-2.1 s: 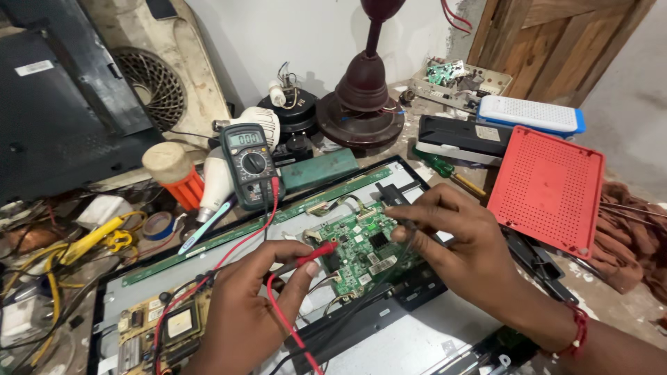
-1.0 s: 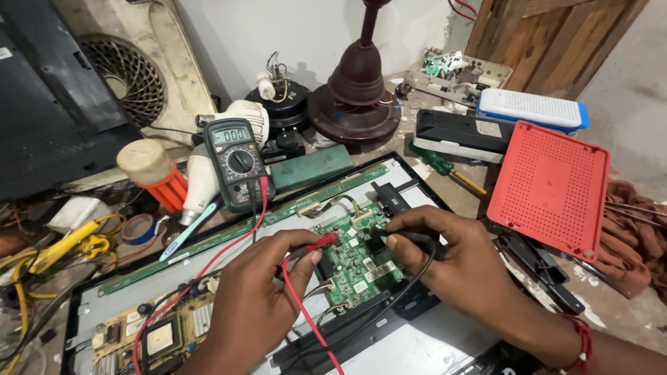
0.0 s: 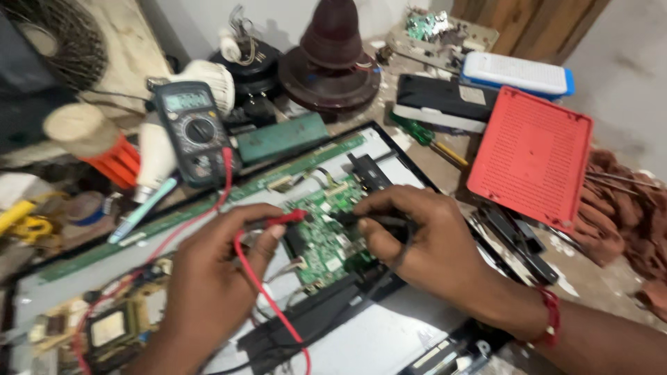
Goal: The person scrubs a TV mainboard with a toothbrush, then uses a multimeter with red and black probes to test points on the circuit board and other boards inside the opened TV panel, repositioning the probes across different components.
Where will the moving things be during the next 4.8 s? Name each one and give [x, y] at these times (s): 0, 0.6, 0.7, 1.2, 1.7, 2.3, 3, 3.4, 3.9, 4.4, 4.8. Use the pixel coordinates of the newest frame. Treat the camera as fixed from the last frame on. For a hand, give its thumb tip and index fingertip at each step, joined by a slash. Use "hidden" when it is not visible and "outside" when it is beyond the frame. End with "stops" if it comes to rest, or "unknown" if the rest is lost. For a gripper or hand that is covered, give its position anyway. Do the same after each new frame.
black multimeter probe: [367, 220] [354, 218] stops
right hand: [364, 226]/[360, 211] [347, 230]/[345, 214] [350, 227]/[349, 213] [357, 224]/[353, 210] [353, 225]/[351, 209] [351, 226]/[349, 210] [346, 227]/[344, 214] [350, 226]/[348, 209] stops

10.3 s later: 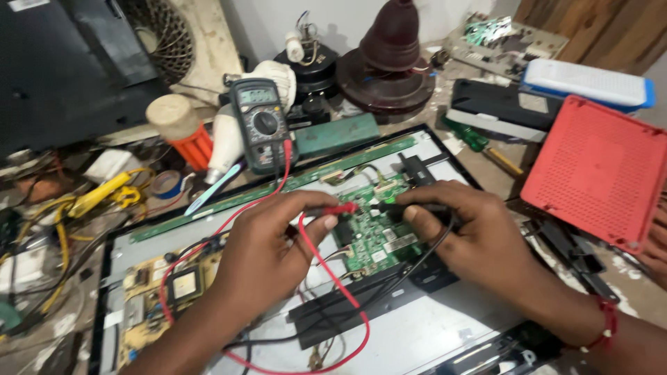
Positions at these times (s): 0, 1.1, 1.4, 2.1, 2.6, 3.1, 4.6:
black multimeter probe: [409, 208] [408, 201] [401, 202] [393, 206] stops
left hand: [333, 223]/[331, 204] [339, 216]/[341, 194] [328, 223]/[330, 201] [324, 220]/[324, 203] [324, 221]/[327, 202] [323, 220]/[326, 201] [318, 221]/[321, 203]
right hand: [410, 217]/[404, 200] [410, 208]/[403, 198] [401, 210]/[394, 199] [397, 213]/[389, 201] [395, 214]/[388, 203] [395, 214]/[388, 201] [388, 214]/[380, 200]

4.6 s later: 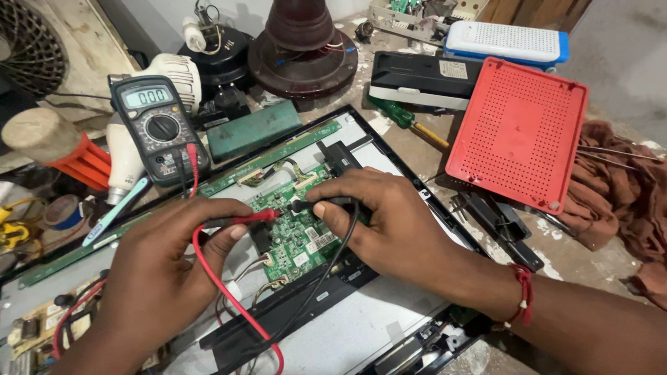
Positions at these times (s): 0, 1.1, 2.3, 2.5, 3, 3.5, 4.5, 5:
red multimeter probe: [245, 219] [251, 219] [253, 223] [254, 224] [220, 221] [217, 207] [275, 190] [272, 212]
black multimeter probe: [321, 203] [322, 204] [323, 204] [324, 202] [318, 197] [288, 199] [312, 195] [302, 191]
left hand: [241, 232]/[243, 212] [246, 235]/[247, 213] [248, 237]/[250, 215] [251, 238]/[252, 218] [215, 262]/[218, 223] [228, 304]/[228, 232] [327, 313]/[284, 209] [202, 195]/[213, 182]
right hand: [316, 213]/[309, 197] [318, 214]/[313, 198] [318, 216]/[313, 200] [320, 213]/[317, 196] [332, 223]/[310, 190] [370, 278]/[295, 195] [322, 242]/[316, 220] [326, 252]/[319, 231]

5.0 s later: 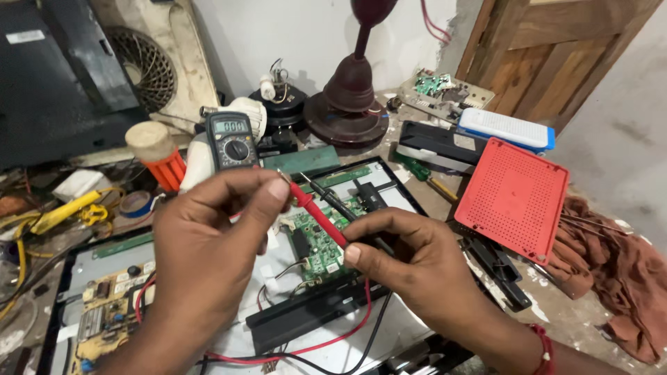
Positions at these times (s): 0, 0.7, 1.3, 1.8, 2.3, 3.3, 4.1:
red multimeter probe: [318, 216] [314, 227] [322, 223] [333, 225] [328, 252] [312, 258] [319, 230]
black multimeter probe: [339, 206] [336, 212] [350, 197] [354, 198] [345, 216] [336, 211] [348, 217]
left hand: [278, 191]/[282, 185] [269, 209]/[276, 197] [268, 198]/[275, 198] [287, 215]/[293, 209] [307, 204]/[311, 186] [285, 191]/[289, 188] [320, 258]/[326, 227]
right hand: [352, 256]/[346, 240] [351, 258]/[344, 245] [365, 257]/[362, 236] [375, 249]/[367, 235] [373, 263]/[364, 251] [365, 262]/[353, 251] [365, 245]/[353, 241]

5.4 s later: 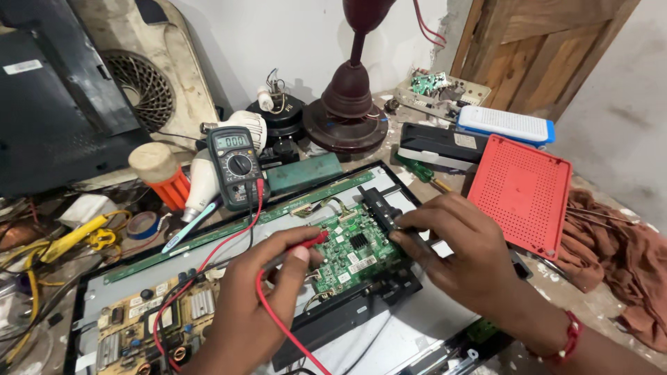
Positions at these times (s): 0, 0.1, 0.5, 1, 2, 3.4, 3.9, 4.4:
red multimeter probe: [302, 246] [304, 251] [308, 268] [305, 274] [306, 281] [311, 253] [313, 246] [314, 243]
black multimeter probe: [415, 239] [416, 250] [419, 253] [389, 269] [392, 257] [403, 242] [403, 230] [397, 230]
left hand: [302, 253]/[317, 232] [311, 257]/[317, 236] [321, 277]/[322, 250] [306, 286]/[318, 257] [306, 295]/[316, 272] [314, 264]/[322, 239] [315, 258]/[319, 235] [317, 254]/[322, 232]
right hand: [400, 239]/[404, 222] [401, 246]/[409, 236] [403, 250]/[402, 237] [382, 277]/[381, 262] [385, 266]/[378, 255] [393, 246]/[388, 232] [392, 239]/[389, 216] [391, 240]/[384, 220]

